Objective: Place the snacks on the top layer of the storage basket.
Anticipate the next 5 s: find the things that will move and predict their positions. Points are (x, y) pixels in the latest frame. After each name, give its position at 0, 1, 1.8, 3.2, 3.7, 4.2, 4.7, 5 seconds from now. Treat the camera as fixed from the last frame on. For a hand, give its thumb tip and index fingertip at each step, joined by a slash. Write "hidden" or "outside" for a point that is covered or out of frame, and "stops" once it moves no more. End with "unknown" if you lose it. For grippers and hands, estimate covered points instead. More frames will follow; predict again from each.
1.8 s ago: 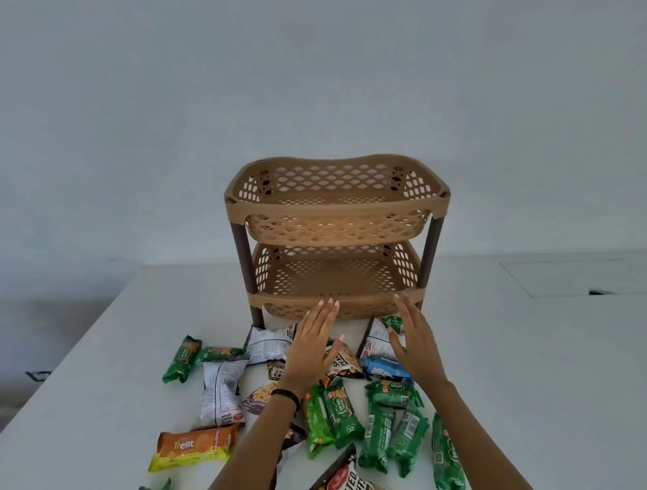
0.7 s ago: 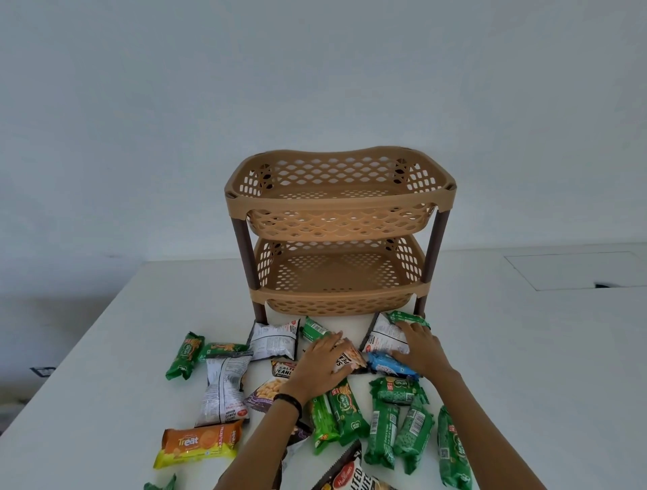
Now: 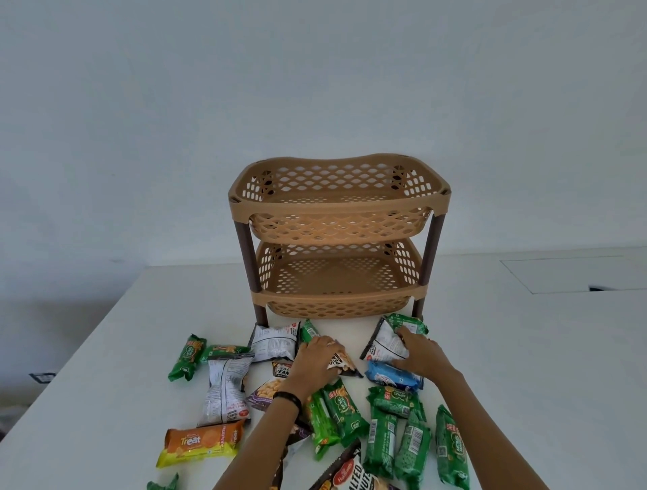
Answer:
salted peanuts packet: (340, 362) (311, 287) (316, 160) (301, 221) (298, 222) (293, 220) stops
salted peanuts packet: (386, 343) (344, 172) (354, 190) (342, 194) (328, 203) stops
left hand: (334, 365)/(341, 343) (315, 290)/(330, 269) (316, 158)/(320, 135) (304, 204)/(308, 203) (305, 207)/(306, 207) (321, 167)/(321, 167) (339, 244)/(348, 236) (374, 300)/(382, 298)
right hand: (388, 360)/(396, 335) (344, 190)/(356, 166) (355, 200)/(370, 178) (339, 200)/(348, 190) (339, 201)/(340, 211) (367, 171)/(359, 166) (413, 276)/(412, 259) (414, 312)/(406, 301)

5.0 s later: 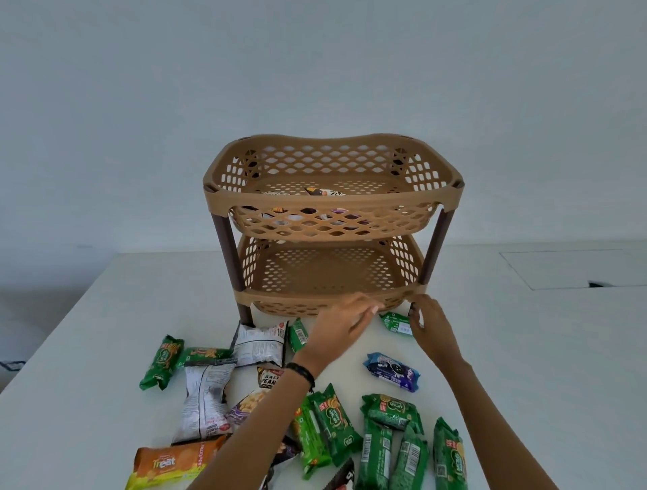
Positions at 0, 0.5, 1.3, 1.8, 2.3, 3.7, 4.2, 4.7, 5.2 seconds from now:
blue and purple biscuit pack: (392, 372) (401, 376) (398, 371) (385, 328) (396, 245) hidden (380, 212) stops
dark green biscuit pack: (397, 323) (395, 331) (454, 326) (474, 269) (441, 149) hidden (405, 210) stops
left hand: (373, 306)/(381, 303) (389, 366)/(399, 353) (390, 377)/(398, 355) (387, 338)/(390, 311) (399, 263)/(399, 225) (385, 191)/(374, 198) (399, 154)/(389, 169) (371, 243)/(388, 213) (347, 387)/(353, 358)
right hand: (413, 314)/(405, 302) (399, 341)/(401, 320) (448, 341)/(452, 319) (465, 286)/(471, 258) (433, 162)/(442, 136) (407, 189)/(412, 188) (429, 152)/(425, 152) (452, 225)/(461, 205) (386, 364)/(379, 350)

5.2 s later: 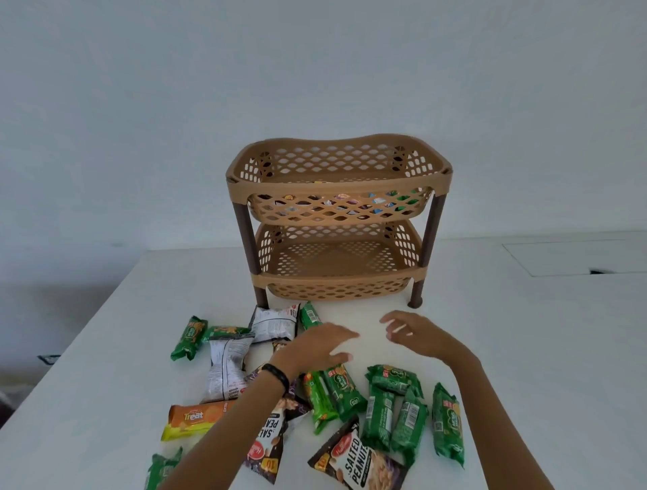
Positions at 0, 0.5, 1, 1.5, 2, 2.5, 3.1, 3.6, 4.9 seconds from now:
dark green biscuit pack: (344, 391) (349, 396) (350, 373) (335, 319) (302, 165) (274, 153) (277, 172) stops
dark green biscuit pack: (393, 380) (387, 375) (388, 346) (369, 249) (354, 121) (324, 139) (310, 180) stops
left hand: (351, 353)/(357, 330) (332, 390)/(355, 370) (338, 374)/(352, 353) (330, 325)/(341, 300) (317, 200)/(310, 172) (290, 161)/(277, 166) (271, 177)/(270, 179) (271, 166)/(272, 170) (280, 338)/(282, 326)
right hand: (386, 332)/(381, 322) (393, 389)/(390, 365) (393, 354)/(390, 336) (369, 266)/(366, 237) (348, 129)/(358, 114) (319, 141)/(330, 144) (317, 170)/(315, 169) (317, 150)/(305, 150) (318, 331)/(310, 328)

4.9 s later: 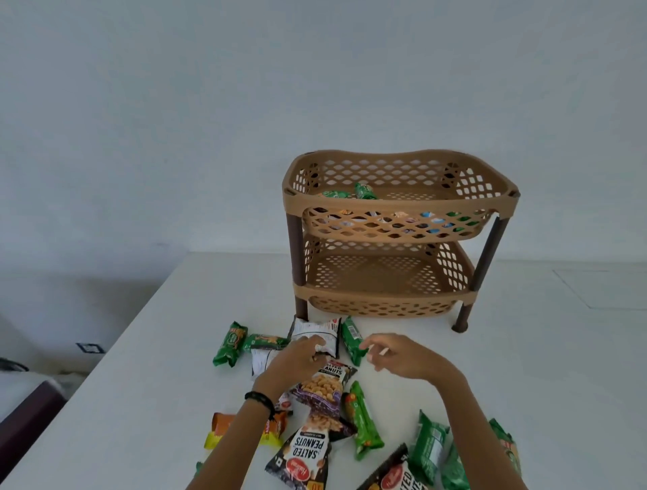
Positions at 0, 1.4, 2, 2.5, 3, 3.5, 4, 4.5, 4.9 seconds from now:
purple-edged salted peanuts packet: (325, 384) (346, 372) (398, 248) (424, 152) (401, 179) (400, 195) (398, 193) stops
lime green biscuit pack: (361, 419) (411, 368) (468, 190) (449, 167) (445, 197) (443, 200) (424, 194) stops
left hand: (326, 355)/(326, 342) (352, 374)/(351, 337) (390, 246)/(410, 215) (418, 151)/(418, 131) (391, 175)/(388, 158) (390, 196)/(386, 187) (383, 197)/(382, 188) (411, 158)/(415, 153) (423, 197)/(428, 189)
right hand: (368, 353)/(358, 348) (402, 362)/(393, 329) (469, 186)/(458, 154) (453, 146)/(453, 135) (431, 183)/(425, 183) (439, 189)/(441, 190) (445, 201)/(426, 191) (467, 159)/(457, 147) (485, 147)/(482, 115)

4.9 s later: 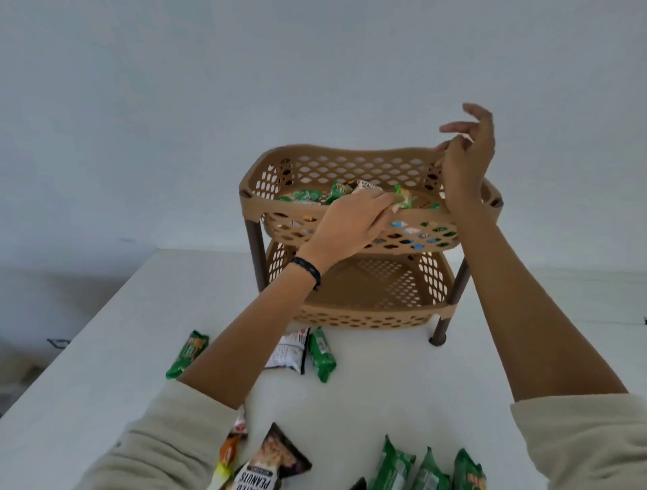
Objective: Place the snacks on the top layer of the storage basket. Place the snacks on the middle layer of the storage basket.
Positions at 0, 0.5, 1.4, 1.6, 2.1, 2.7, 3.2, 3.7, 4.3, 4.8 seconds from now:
salted peanuts packet: (240, 419) (240, 419) (226, 399) (232, 395) (242, 381) (285, 305) (309, 269) (313, 282) (307, 283) (307, 283)
salted peanuts packet: (266, 466) (266, 466) outside outside (292, 441) (353, 288) (353, 287) (355, 286) (352, 292) (346, 298)
left hand: (392, 206)/(400, 196) (285, 315)/(294, 286) (243, 396)/(202, 373) (245, 400)/(209, 372) (247, 385)/(235, 359) (289, 302)/(283, 286) (318, 260)/(304, 242) (313, 286)/(303, 269) (309, 285)/(310, 284) (308, 310)/(308, 293)
right hand: (464, 150)/(462, 113) (366, 265)/(356, 245) (248, 486)/(271, 441) (250, 489)/(266, 457) (294, 414)/(303, 383) (362, 277)/(371, 270) (359, 276)/(379, 268) (360, 276)/(380, 267) (358, 283)/(371, 274) (373, 283)/(368, 275)

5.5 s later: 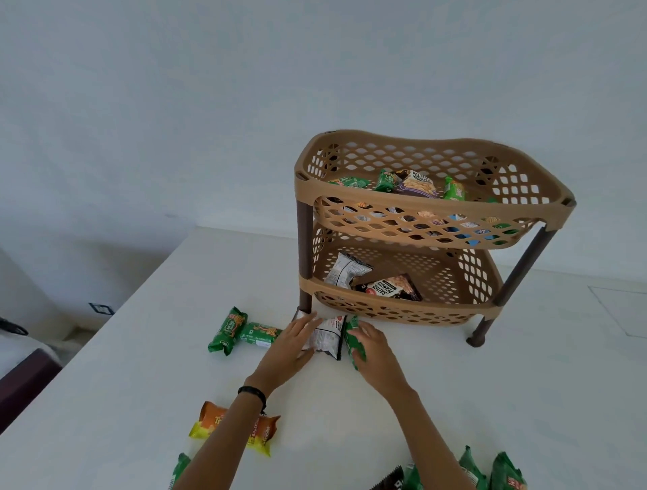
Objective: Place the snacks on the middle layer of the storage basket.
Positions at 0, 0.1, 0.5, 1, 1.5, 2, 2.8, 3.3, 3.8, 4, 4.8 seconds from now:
white-backed snack packet: (323, 335) (324, 336) (324, 339) (324, 349) (324, 345) (359, 318) (397, 258) (380, 263) (361, 261) (364, 262) (365, 252)
dark green biscuit pack: (353, 339) (353, 339) (356, 347) (361, 354) (407, 299) (447, 277) (431, 297) stops
left hand: (316, 345)/(322, 316) (320, 348)/(326, 316) (321, 352)/(326, 317) (321, 361)/(326, 327) (326, 357)/(328, 327) (358, 332)/(370, 296) (386, 256)/(387, 247) (366, 255)/(362, 253) (351, 256)/(348, 248) (355, 263)/(350, 250) (384, 317)/(381, 288)
right hand: (355, 347)/(348, 327) (352, 352)/(345, 327) (356, 354)/(353, 342) (363, 370)/(359, 336) (406, 313)/(405, 284) (442, 286)/(450, 266) (436, 292)/(443, 279) (445, 286)/(449, 290) (448, 284)/(449, 288) (448, 283)/(449, 286) (455, 280)/(452, 281)

